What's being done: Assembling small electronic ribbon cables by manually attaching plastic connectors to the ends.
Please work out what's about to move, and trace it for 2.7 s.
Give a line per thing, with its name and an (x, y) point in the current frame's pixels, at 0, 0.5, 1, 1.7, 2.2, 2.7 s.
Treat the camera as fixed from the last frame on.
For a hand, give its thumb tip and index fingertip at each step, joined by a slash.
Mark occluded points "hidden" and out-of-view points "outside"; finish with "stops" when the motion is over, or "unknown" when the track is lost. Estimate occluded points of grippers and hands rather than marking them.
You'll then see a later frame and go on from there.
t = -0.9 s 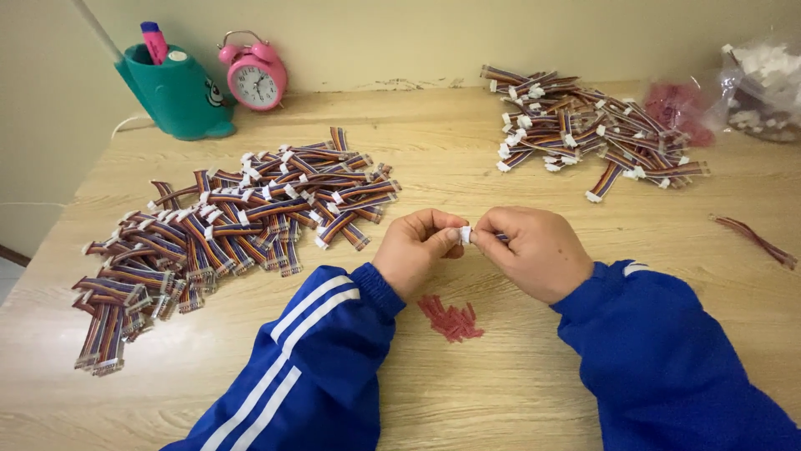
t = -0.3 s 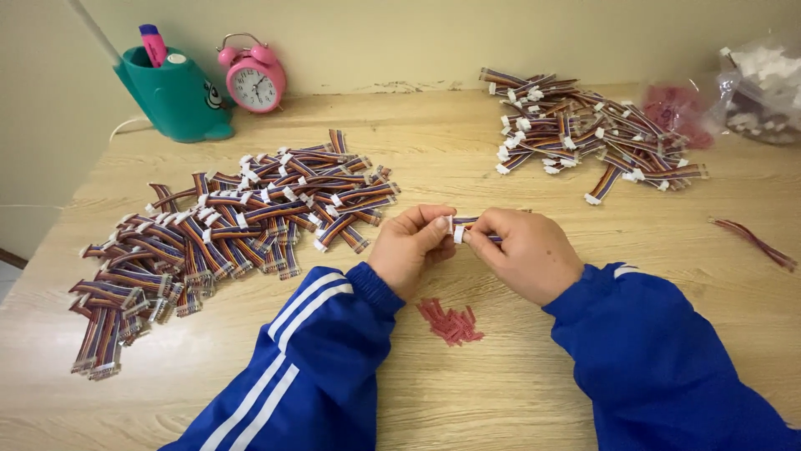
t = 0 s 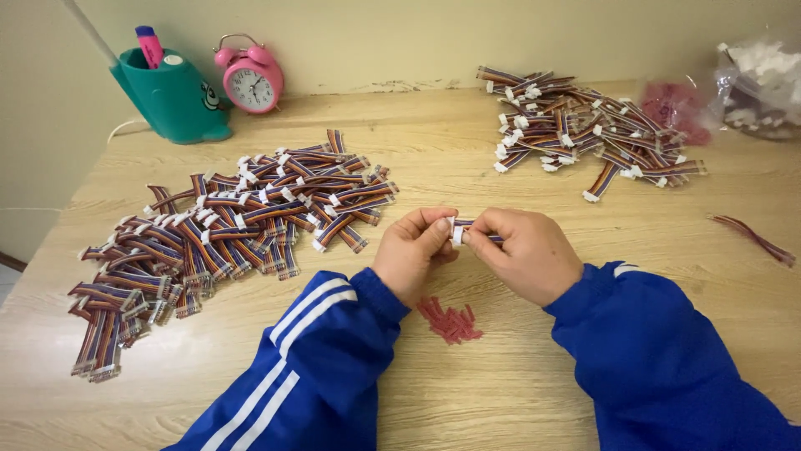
striped ribbon cable with white connector: (466, 223) (458, 222) (458, 224) (462, 221) (440, 222) hidden
striped ribbon cable with white connector: (486, 237) (491, 227) (490, 227) (512, 216) (520, 213) (601, 193)
left hand: (448, 222)/(454, 216) (448, 217)/(453, 209) (448, 222)/(453, 213) (443, 218)/(438, 200) (409, 211)/(408, 204) (330, 173)/(317, 149)
right hand: (470, 234)/(475, 242) (479, 226)/(481, 234) (478, 226)/(476, 231) (482, 218)/(502, 228) (490, 233)/(505, 207) (578, 201)/(594, 191)

